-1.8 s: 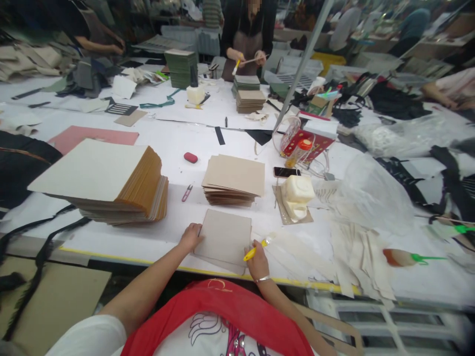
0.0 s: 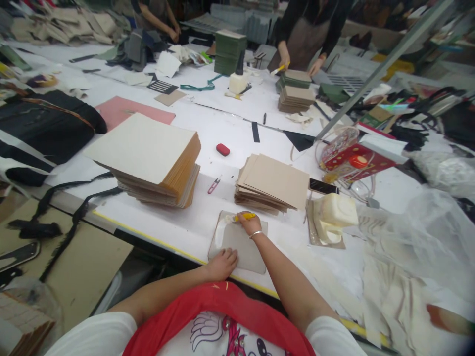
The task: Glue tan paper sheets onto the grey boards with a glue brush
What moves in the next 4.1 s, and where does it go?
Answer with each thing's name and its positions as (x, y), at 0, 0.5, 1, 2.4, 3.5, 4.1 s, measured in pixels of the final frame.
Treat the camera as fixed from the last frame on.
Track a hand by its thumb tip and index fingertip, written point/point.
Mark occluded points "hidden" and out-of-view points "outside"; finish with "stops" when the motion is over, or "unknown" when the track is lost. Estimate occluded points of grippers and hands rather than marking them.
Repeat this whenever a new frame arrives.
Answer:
yellow glue brush: (243, 217) (273, 258) (339, 227) (272, 246) (268, 243) (271, 241)
tan paper sheet: (274, 180) (274, 180) (274, 180) (240, 237) stops
left hand: (230, 268)/(239, 261) (230, 269)/(240, 261) (249, 230)/(252, 228) (220, 228)/(219, 231) (220, 226)/(217, 229) (220, 227)/(217, 227)
right hand: (240, 212)/(238, 218) (271, 255)/(266, 253) (335, 218)/(336, 213) (269, 245)/(267, 244) (266, 243)/(266, 241) (265, 242)/(268, 240)

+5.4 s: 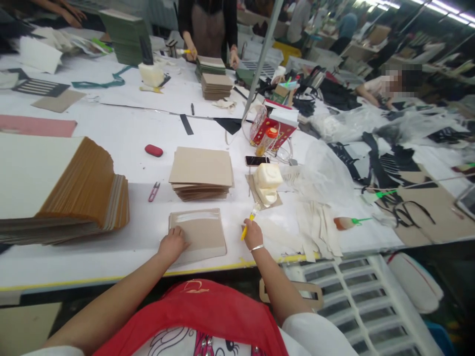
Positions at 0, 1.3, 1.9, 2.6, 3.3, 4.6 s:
yellow glue brush: (248, 224) (224, 216) (218, 209) (228, 215) (201, 231) (188, 208)
cream fabric strip: hidden (195, 217) (190, 211) (177, 213) hidden hidden
grey board: (26, 173) (26, 173) (26, 173) (26, 173) (121, 229) (189, 237)
left hand: (188, 242)/(183, 236) (178, 220)/(178, 225) (175, 216)/(173, 222) (131, 229)/(126, 223) (166, 264)/(176, 251) (196, 256)/(200, 249)
right hand: (244, 226)/(245, 223) (218, 217)/(221, 213) (212, 210)/(216, 207) (216, 216)/(223, 211) (189, 236)/(193, 229) (180, 208)/(183, 213)

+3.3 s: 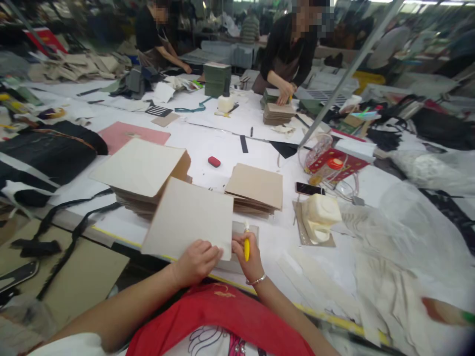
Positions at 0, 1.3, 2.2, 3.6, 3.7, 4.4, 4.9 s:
yellow glue brush: (247, 244) (234, 218) (270, 284) (282, 244) (278, 249) (265, 247) (263, 246)
grey board: (191, 220) (232, 266) stops
tan paper sheet: (255, 185) (255, 185) (255, 185) (243, 224) (244, 231) (235, 241) (234, 240)
left hand: (215, 261)/(225, 254) (231, 267)/(235, 262) (233, 271)/(236, 266) (234, 233)/(230, 224) (222, 234)/(222, 230) (212, 237)/(210, 244) (213, 238)/(211, 244)
right hand: (236, 244)/(240, 239) (228, 217)/(228, 221) (266, 283)/(261, 277) (270, 239)/(276, 239) (269, 245)/(273, 244) (257, 245)/(259, 246) (258, 246)/(260, 246)

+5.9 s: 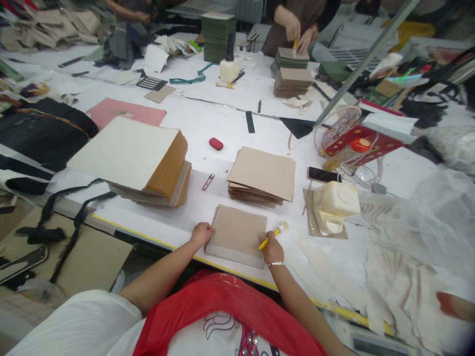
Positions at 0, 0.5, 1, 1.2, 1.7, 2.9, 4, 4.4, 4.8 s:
yellow glue brush: (270, 238) (266, 227) (269, 227) (296, 251) (293, 267) (269, 230) (269, 219) (281, 228) (273, 234)
left hand: (215, 230)/(211, 234) (225, 236)/(233, 231) (228, 242)/(233, 232) (228, 242)/(233, 232) (229, 243)/(233, 233) (226, 214)/(223, 214) (224, 211)/(219, 214) (211, 218)/(211, 210) (125, 187)/(127, 172)
right hand: (261, 238)/(266, 237) (261, 224)/(260, 217) (265, 222)/(262, 223) (289, 246)/(288, 240) (292, 270)/(287, 264) (260, 230)/(264, 225) (261, 216)/(267, 214) (272, 227)/(276, 223) (260, 233)/(265, 229)

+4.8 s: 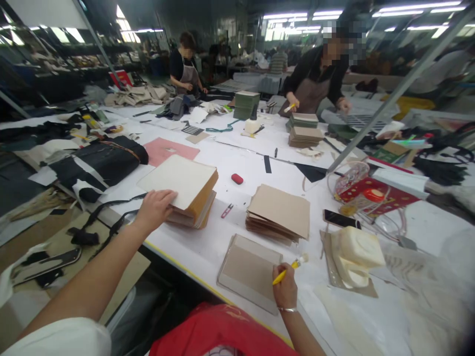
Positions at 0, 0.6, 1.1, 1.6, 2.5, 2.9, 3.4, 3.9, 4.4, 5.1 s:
yellow glue brush: (289, 270) (286, 289) (401, 305) (373, 289) (326, 217) (281, 188) (334, 221) (320, 236) (324, 259) (289, 293)
grey board: (180, 180) (251, 269) (253, 273) stops
tan paper sheet: (281, 210) (281, 210) (281, 210) (281, 210) (281, 210) (281, 210) (281, 210) (288, 192) (269, 218) (253, 267)
left hand: (174, 205)/(178, 194) (259, 309)/(266, 306) (245, 297)/(260, 290) (245, 296)/(260, 290) (289, 230)/(292, 226) (286, 227)/(288, 226) (288, 230)/(288, 220) (282, 205)/(285, 204) (265, 239)/(259, 226) (231, 259)/(228, 265)
right hand: (275, 267)/(280, 264) (275, 285)/(279, 282) (393, 293)/(381, 290) (373, 285)/(367, 284) (321, 213)/(317, 212) (276, 186)/(274, 188) (329, 215)/(325, 220) (314, 233)/(312, 229) (309, 248)/(316, 249) (283, 285)/(284, 288)

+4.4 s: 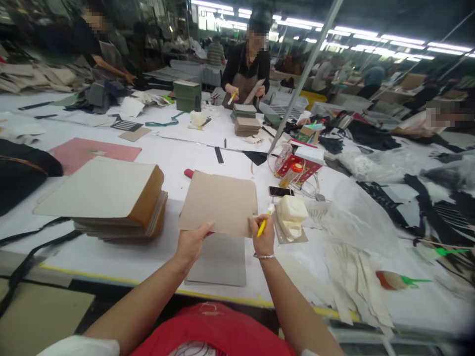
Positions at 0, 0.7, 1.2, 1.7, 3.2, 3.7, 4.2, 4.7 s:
yellow glue brush: (263, 224) (249, 262) (245, 260) (247, 257) (280, 264) (278, 268) (241, 259) (239, 247)
tan paper sheet: (219, 204) (218, 253) stops
cream fabric strip: hidden hidden hidden hidden hidden hidden (226, 261) (214, 249)
left hand: (212, 223)/(208, 213) (194, 253)/(192, 260) (195, 252)/(192, 259) (196, 252)/(192, 259) (204, 262)/(207, 253) (208, 261)/(210, 251) (224, 253)/(224, 257) (200, 243)/(201, 248)
right hand: (252, 219)/(258, 219) (243, 258)/(245, 260) (242, 257)/(243, 258) (242, 258)/(243, 257) (279, 262)/(280, 261) (276, 265)/(273, 263) (230, 263)/(231, 256) (231, 248)/(234, 246)

